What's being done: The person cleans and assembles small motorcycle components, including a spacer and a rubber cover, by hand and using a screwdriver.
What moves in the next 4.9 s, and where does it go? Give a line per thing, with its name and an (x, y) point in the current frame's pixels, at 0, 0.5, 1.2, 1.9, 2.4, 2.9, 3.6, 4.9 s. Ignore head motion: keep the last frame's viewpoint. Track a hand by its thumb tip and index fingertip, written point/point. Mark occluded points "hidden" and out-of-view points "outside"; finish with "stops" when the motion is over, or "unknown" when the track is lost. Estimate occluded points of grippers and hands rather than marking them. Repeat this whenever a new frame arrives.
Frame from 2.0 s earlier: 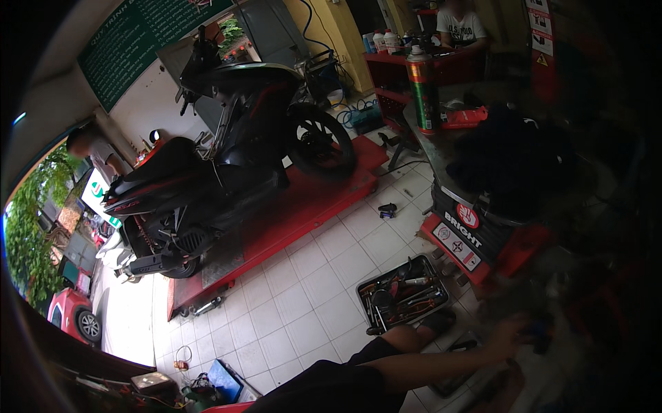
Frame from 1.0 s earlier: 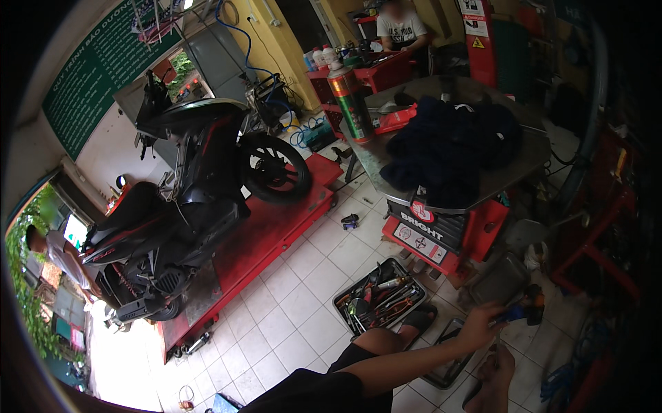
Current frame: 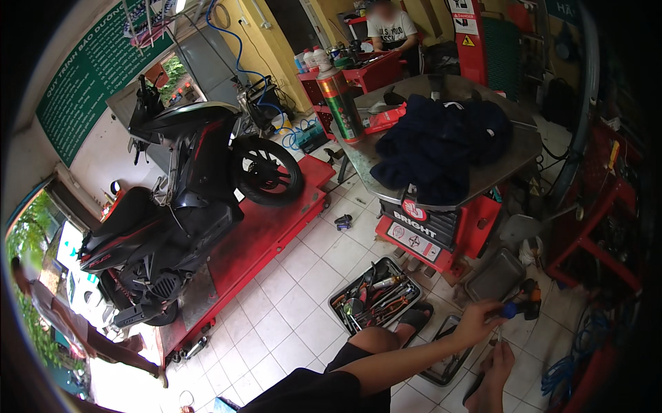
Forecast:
blue-handled screwdriver: (503, 312) (496, 310) (501, 312) (469, 276) (497, 304) (522, 332) (486, 296) (437, 305)
small silver wrench: (499, 336) (493, 332) (498, 338) (512, 338) (508, 329) (509, 333) (439, 378) (431, 358)
left hand: (503, 320)/(504, 306) (496, 316)/(498, 300) (501, 319)/(501, 307) (467, 270)/(466, 265) (487, 289)/(487, 288) (492, 335)/(497, 325) (489, 291)/(489, 294) (462, 277)/(465, 281)
right hand: (500, 343)/(494, 344) (495, 338)/(487, 339) (497, 344)/(489, 343) (510, 354)/(512, 353) (501, 340)/(498, 340) (506, 326)/(488, 339) (430, 386)/(428, 388) (428, 363)/(432, 363)

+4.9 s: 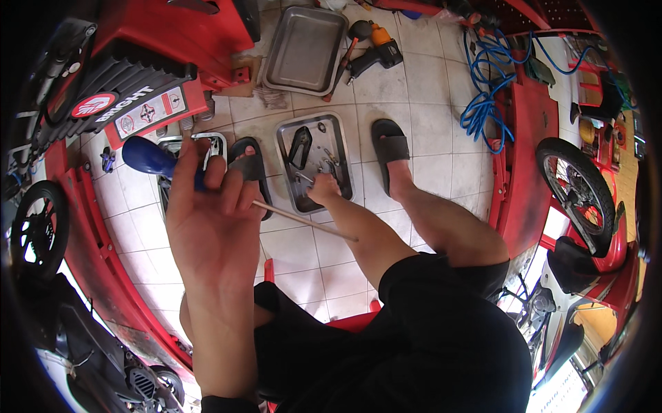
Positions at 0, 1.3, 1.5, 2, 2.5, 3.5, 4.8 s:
blue-handled screwdriver: (222, 190) (315, 174) (322, 193) (316, 186) stops
small cylindrical metal part: (337, 171) (337, 171) (337, 171) hidden hidden hidden (338, 122)
left hand: (188, 147)/(204, 142) (266, 145)/(250, 131) (259, 145)/(247, 126) (253, 150)/(255, 128) (248, 164)/(255, 131) (282, 147)/(281, 124) (326, 124)/(346, 129)
right hand: (311, 188)/(316, 183) (312, 174)/(312, 180) (317, 194)/(318, 199) (322, 180)/(326, 172) (332, 165)/(333, 160) (271, 171)/(278, 170) (322, 200)/(336, 176)

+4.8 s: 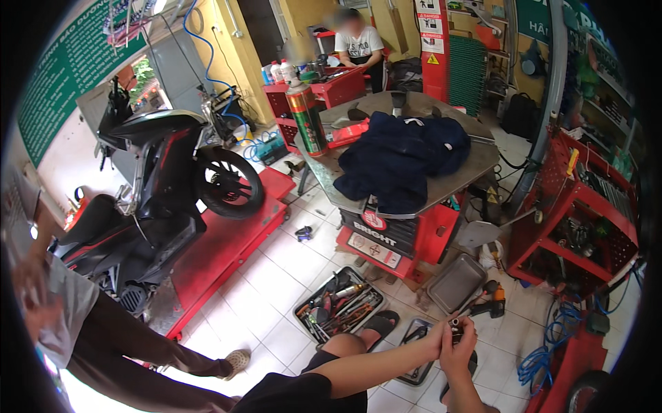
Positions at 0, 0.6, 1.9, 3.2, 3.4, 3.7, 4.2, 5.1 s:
small cylindrical metal part: (455, 328) (463, 326) (463, 321) (451, 321) (458, 323) (467, 329) (465, 323) (446, 318)
left hand: (456, 317)/(463, 323) (459, 315)/(471, 322) (457, 310)/(457, 307) (456, 307)/(460, 303) (459, 310)/(463, 304) (462, 315)/(466, 308) (460, 310)/(464, 305) (451, 304)/(454, 300)
right hand: (450, 327)/(459, 322) (460, 323)/(469, 318) (471, 324)/(480, 314) (471, 323)/(478, 318) (475, 323)/(481, 320) (483, 320)/(488, 312) (477, 325)/(482, 317) (472, 321)/(478, 310)

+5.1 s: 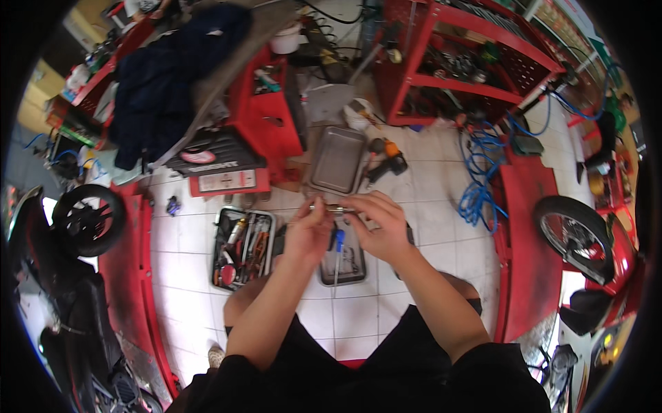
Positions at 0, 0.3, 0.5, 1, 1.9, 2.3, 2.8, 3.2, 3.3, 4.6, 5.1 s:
small cylindrical metal part: (334, 210) (343, 211) (338, 215) (346, 211) (351, 218) (347, 217) (352, 217) (352, 217) (352, 216) (352, 220) (356, 229)
left hand: (318, 202)/(321, 194) (324, 203)/(327, 195) (323, 207)/(326, 198) (332, 207)/(335, 198) (338, 211)/(341, 203) (333, 208)/(337, 201) (337, 210)/(341, 202) (339, 211)/(341, 202) (341, 212)/(343, 204) (340, 209)/(345, 234) (338, 208)/(344, 232)
right hand: (353, 213)/(350, 199) (359, 217)/(355, 203) (356, 219)/(351, 205) (361, 215)/(358, 205) (368, 216)/(368, 202) (359, 223)/(360, 214) (359, 221)/(361, 204) (358, 223)/(361, 204) (360, 221)/(363, 202) (346, 231)/(358, 237) (347, 234)/(359, 231)

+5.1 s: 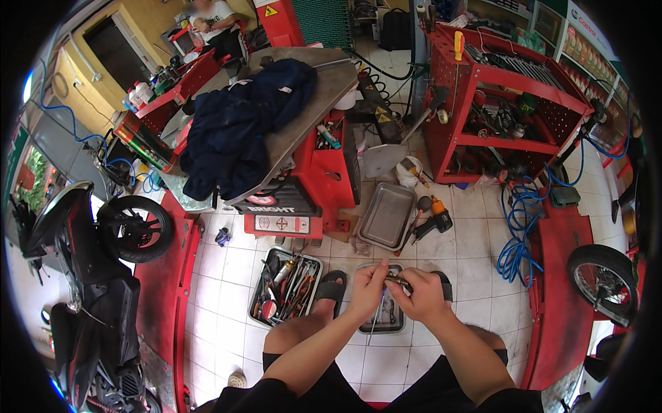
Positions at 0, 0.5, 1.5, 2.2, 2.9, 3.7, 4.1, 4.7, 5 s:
small cylindrical metal part: (397, 281) (392, 276) (388, 271) (383, 269) (383, 275) (387, 274) (386, 268) (398, 269) (389, 265)
left hand: (383, 261)/(386, 282) (381, 259)/(380, 280) (377, 256)/(372, 276) (375, 255)/(376, 270) (378, 257)/(379, 269) (382, 257)/(382, 268) (378, 254)/(374, 268) (386, 256)/(388, 269) (361, 254)/(368, 260)
right hand: (389, 284)/(400, 283) (395, 278)/(402, 280) (401, 270)/(402, 278) (396, 271)/(395, 282) (390, 277)/(389, 294) (394, 275)/(397, 285) (402, 267)/(404, 272) (407, 267)/(407, 275) (391, 266)/(388, 277)

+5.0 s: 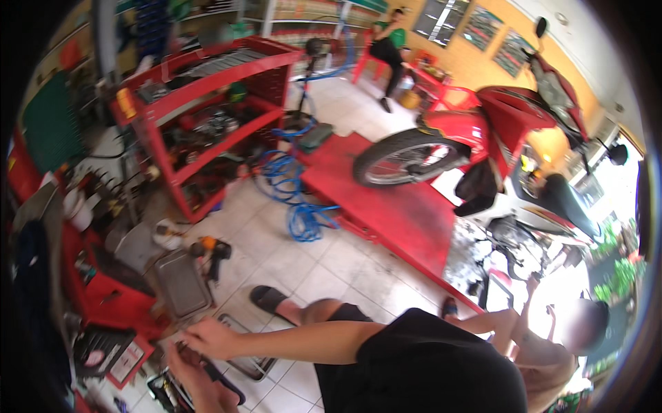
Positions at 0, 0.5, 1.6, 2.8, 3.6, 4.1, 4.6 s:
small cylindrical metal part: (184, 339) (170, 342) (184, 360) (183, 343) (178, 339) (171, 346) (173, 343)
left hand: (166, 346)/(175, 344) (151, 346)/(165, 338) (142, 354)/(157, 330) (167, 340)/(185, 352) (162, 336)/(175, 335) (153, 345)/(161, 341) (158, 343)/(164, 336)
right hand: (181, 342)/(192, 349) (174, 341)/(184, 352) (193, 350)/(206, 361) (186, 337)/(200, 338) (183, 329)/(199, 346) (183, 327)/(195, 341) (202, 340)/(217, 339)

